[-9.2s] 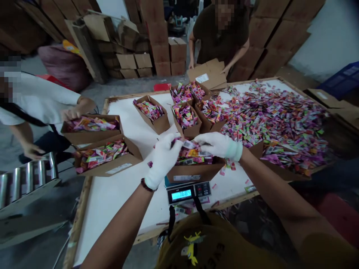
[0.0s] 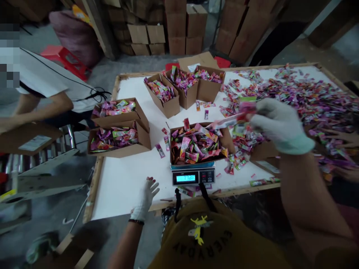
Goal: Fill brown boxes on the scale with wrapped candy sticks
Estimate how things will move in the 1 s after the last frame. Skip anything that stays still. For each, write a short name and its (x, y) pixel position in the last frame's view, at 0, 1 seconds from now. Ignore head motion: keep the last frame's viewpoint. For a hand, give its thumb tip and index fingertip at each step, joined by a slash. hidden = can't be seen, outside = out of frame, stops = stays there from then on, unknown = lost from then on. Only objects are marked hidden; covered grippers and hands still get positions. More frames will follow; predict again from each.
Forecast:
left hand: (148, 179)/(152, 180) (150, 156)/(153, 154)

